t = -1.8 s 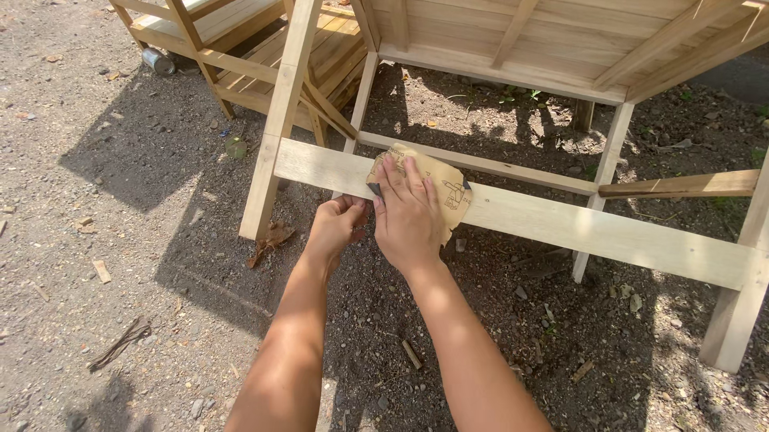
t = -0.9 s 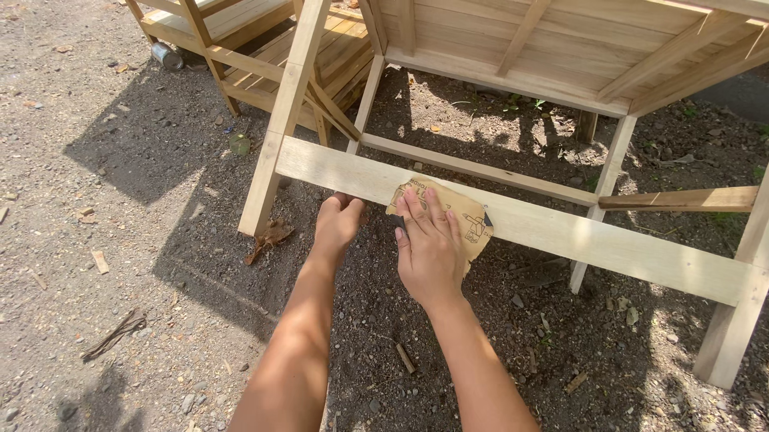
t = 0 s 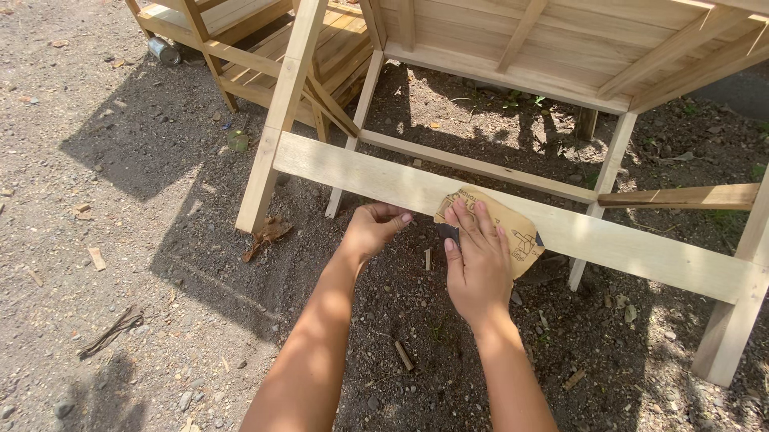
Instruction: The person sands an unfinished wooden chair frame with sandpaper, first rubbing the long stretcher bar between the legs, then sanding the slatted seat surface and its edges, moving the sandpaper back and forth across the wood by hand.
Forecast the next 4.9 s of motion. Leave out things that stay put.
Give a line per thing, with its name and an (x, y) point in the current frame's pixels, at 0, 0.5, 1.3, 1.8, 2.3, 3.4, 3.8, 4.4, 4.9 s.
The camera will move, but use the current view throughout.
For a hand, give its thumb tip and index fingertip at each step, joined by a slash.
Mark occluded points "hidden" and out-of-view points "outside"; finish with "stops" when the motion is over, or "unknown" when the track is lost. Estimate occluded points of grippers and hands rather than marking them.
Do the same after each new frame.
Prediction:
folded tan sandpaper sheet: (490, 234) (493, 235) (466, 212) (463, 214) (446, 205) (492, 214) (492, 214) (503, 221) (444, 198)
left hand: (410, 215)/(408, 211) (408, 213)/(408, 213) (407, 214)/(407, 210) (334, 192)/(351, 205) (397, 209)/(399, 209) (420, 220)/(416, 218) (430, 221)/(431, 218) (424, 217)/(423, 216) (373, 203)/(368, 210)
right hand: (445, 234)/(442, 206) (453, 244)/(447, 215) (422, 220)/(421, 189) (416, 219)/(414, 189) (405, 218)/(401, 189) (453, 226)/(449, 196) (451, 224)/(450, 193) (461, 233)/(459, 200) (407, 220)/(406, 180)

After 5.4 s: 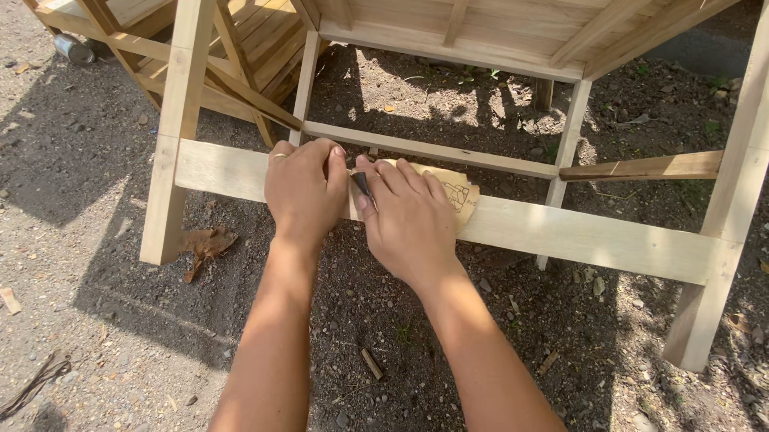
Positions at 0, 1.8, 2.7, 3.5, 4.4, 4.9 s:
folded tan sandpaper sheet: (418, 196) (434, 312) (601, 336) (432, 307) (619, 360) (444, 297)
left hand: (337, 152)/(338, 157) (325, 273)/(332, 270) (380, 308)/(360, 284) (379, 301)/(356, 277) (281, 269)/(274, 249) (247, 273)/(263, 238)
right hand: (368, 201)/(368, 161) (408, 304)/(417, 309) (558, 320)/(571, 347) (424, 289)/(435, 297) (563, 330)/(574, 334) (400, 290)/(399, 267)

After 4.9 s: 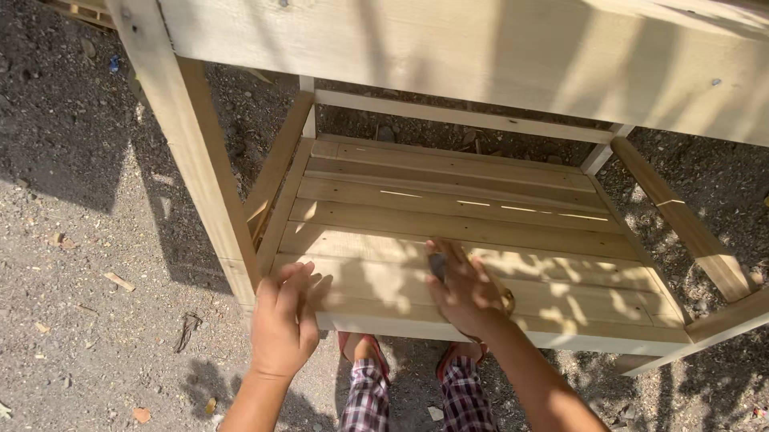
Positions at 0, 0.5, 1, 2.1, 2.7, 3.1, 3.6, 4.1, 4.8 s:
folded tan sandpaper sheet: (469, 281) (329, 258) (358, 260) (322, 242) (371, 221) (400, 268) (375, 266) (356, 257) (380, 210)
left hand: (302, 299)/(306, 267) (262, 302)/(242, 286) (257, 261)/(276, 258) (253, 259)/(227, 255) (318, 262)/(305, 240) (334, 257)/(300, 224) (330, 265)/(289, 232) (333, 275)/(291, 233) (342, 267)/(312, 234)
right hand: (430, 273)/(427, 241) (293, 277)/(308, 275) (332, 276)/(333, 253) (289, 250)/(287, 222) (348, 231)/(352, 211) (375, 289)/(360, 259) (349, 303)/(337, 262) (334, 301)/(312, 271) (360, 222)/(354, 195)

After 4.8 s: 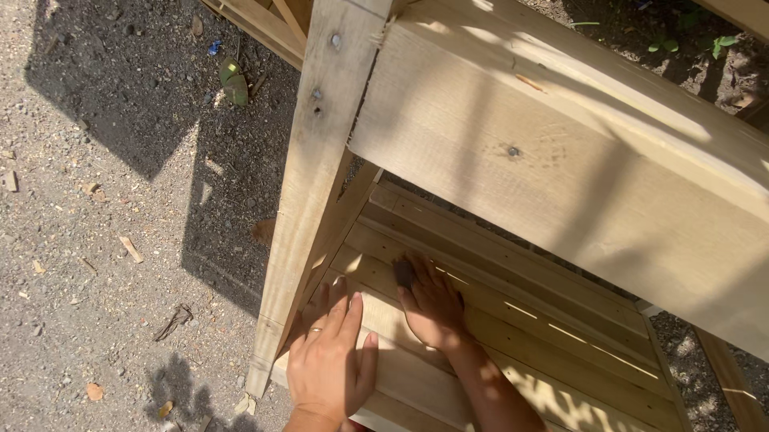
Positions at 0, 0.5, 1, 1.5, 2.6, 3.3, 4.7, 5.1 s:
folded tan sandpaper sheet: (423, 282) (452, 289) (465, 292) (638, 400) (410, 253) (409, 221) (437, 213) (415, 212)
left hand: (371, 337)/(352, 291) (366, 325)/(350, 275) (364, 319)/(348, 274) (353, 325)/(337, 281) (383, 248)/(366, 218) (371, 250)/(353, 217) (364, 259)/(328, 224) (357, 250)/(329, 221)
right hand: (399, 288)/(401, 256) (428, 286)/(432, 263) (438, 284)/(445, 255) (602, 381)/(603, 359) (375, 248)/(376, 217) (395, 222)/(405, 203) (406, 206)/(406, 208) (371, 218)/(388, 188)

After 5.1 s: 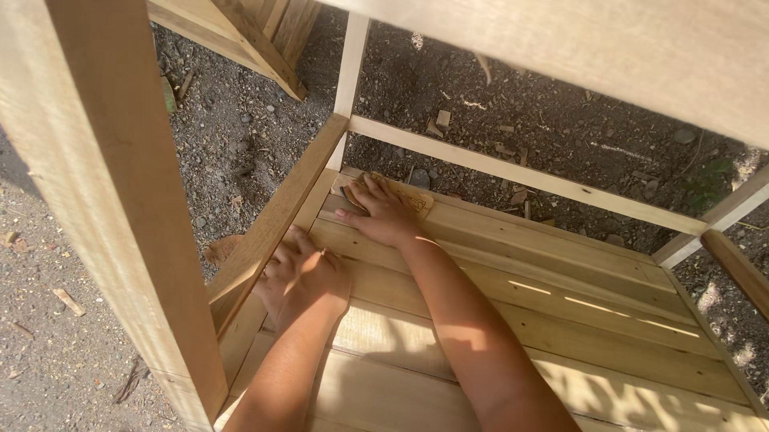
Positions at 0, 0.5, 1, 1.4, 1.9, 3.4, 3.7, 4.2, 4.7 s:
folded tan sandpaper sheet: (386, 199) (628, 275) (603, 263) (435, 227) hidden (550, 277) (546, 308) (650, 326) (563, 279)
left hand: (325, 252)/(287, 225) (444, 303)/(418, 255) (477, 324)/(451, 277) (467, 326)/(444, 276) (463, 324)/(437, 277) (456, 319)/(430, 276) (461, 320)/(434, 276) (457, 320)/(431, 278) (455, 317)/(429, 273)
right hand: (336, 214)/(351, 179) (589, 270)/(600, 251) (571, 253)/(576, 241) (420, 232)/(421, 205) (440, 252)/(442, 234) (537, 286)/(536, 268) (539, 313)/(532, 299) (613, 311)/(591, 294) (540, 279)/(549, 252)

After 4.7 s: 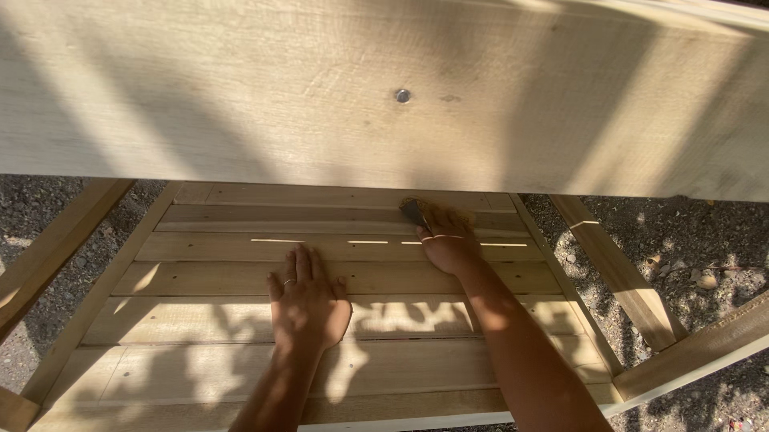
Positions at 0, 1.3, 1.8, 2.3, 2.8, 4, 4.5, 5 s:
folded tan sandpaper sheet: (437, 220) (503, 244) (338, 279) (349, 281) (497, 299) (512, 295) (531, 320) (529, 321)
left hand: (336, 279)/(308, 246) (329, 281)/(302, 247) (288, 294)/(276, 266) (282, 331)/(246, 283) (299, 317)/(274, 272) (309, 321)/(286, 273) (404, 351)/(384, 307) (402, 355)/(382, 313)
right hand: (415, 225)/(424, 199) (476, 245)/(482, 219) (316, 327)/(309, 278) (333, 309)/(345, 293) (465, 305)/(467, 275) (476, 298)/(485, 271) (503, 334)/(515, 296) (506, 343)/(506, 314)

